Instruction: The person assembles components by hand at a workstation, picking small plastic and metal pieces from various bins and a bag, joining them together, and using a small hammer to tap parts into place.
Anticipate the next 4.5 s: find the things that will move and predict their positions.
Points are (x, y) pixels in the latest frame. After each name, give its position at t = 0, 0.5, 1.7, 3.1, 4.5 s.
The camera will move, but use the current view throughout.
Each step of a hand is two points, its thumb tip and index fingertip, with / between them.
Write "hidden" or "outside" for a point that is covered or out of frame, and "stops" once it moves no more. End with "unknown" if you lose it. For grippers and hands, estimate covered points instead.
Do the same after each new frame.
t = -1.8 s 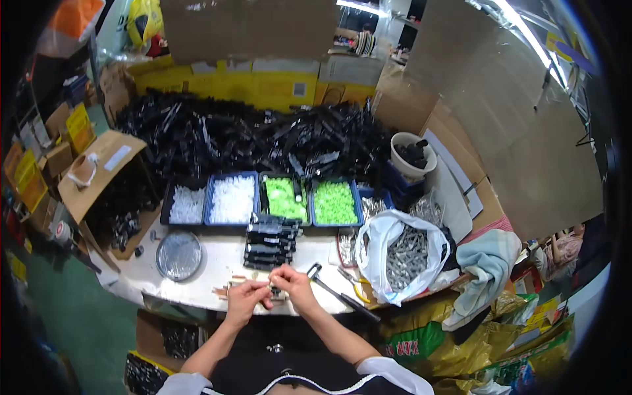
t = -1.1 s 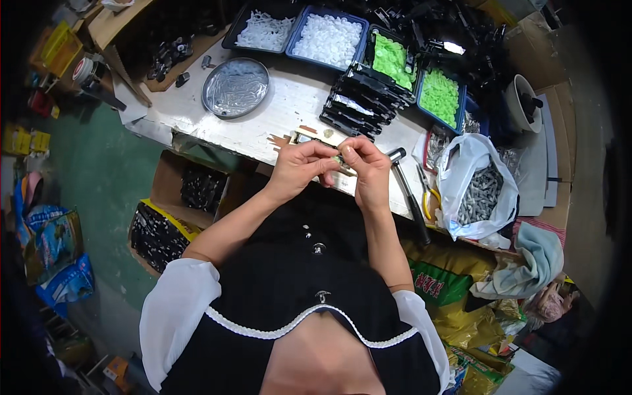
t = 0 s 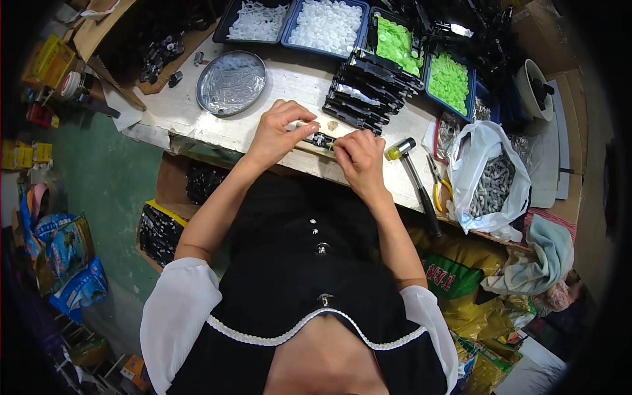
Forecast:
small green plastic piece: hidden hidden hidden (368, 140) (354, 149)
left hand: (314, 129)/(315, 120) (321, 152)/(326, 138) (433, 73)/(432, 73) (363, 136)/(369, 131) (347, 146)/(353, 143)
right hand: (339, 149)/(340, 145) (334, 150)/(332, 145) (434, 143)/(436, 141) (389, 138)/(391, 131) (370, 145)/(368, 141)

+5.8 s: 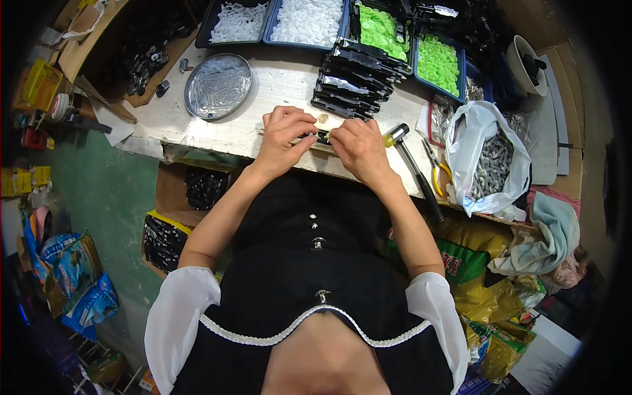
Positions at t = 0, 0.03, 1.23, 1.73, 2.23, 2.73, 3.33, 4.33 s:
small white plastic pin: hidden hidden hidden hidden hidden (220, 57) (238, 58) (304, 94)
small gray cylinder: hidden hidden hidden hidden hidden hidden (495, 157) (328, 104)
left hand: (313, 136)/(314, 129) (314, 138)/(314, 132) (319, 139)/(322, 131) (246, 47)/(248, 37) (233, 9)/(231, 10) (215, 57)/(216, 53) (234, 58)/(237, 57) (292, 90)/(295, 85)
right hand: (334, 140)/(337, 137) (334, 140)/(336, 137) (488, 152)/(493, 149) (480, 153)/(483, 151) (483, 159)/(484, 154) (479, 164)/(481, 155) (491, 159)/(496, 155) (338, 115)/(345, 105)

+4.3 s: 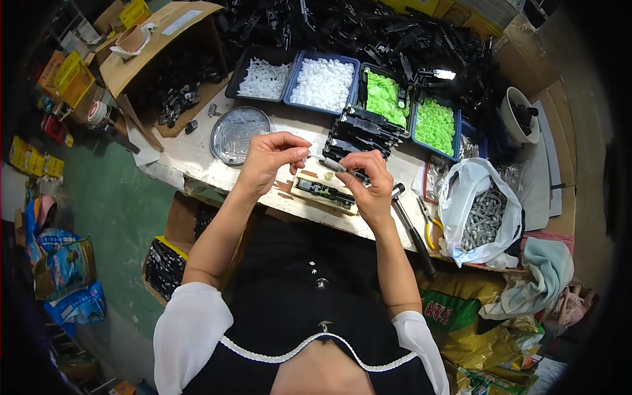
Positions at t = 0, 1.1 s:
small white plastic pin: (314, 155) (337, 194)
small gray cylinder: (333, 165) (350, 199)
left hand: (304, 151)/(307, 146) (322, 195)/(323, 184)
right hand: (340, 175)/(347, 167) (357, 205)/(360, 196)

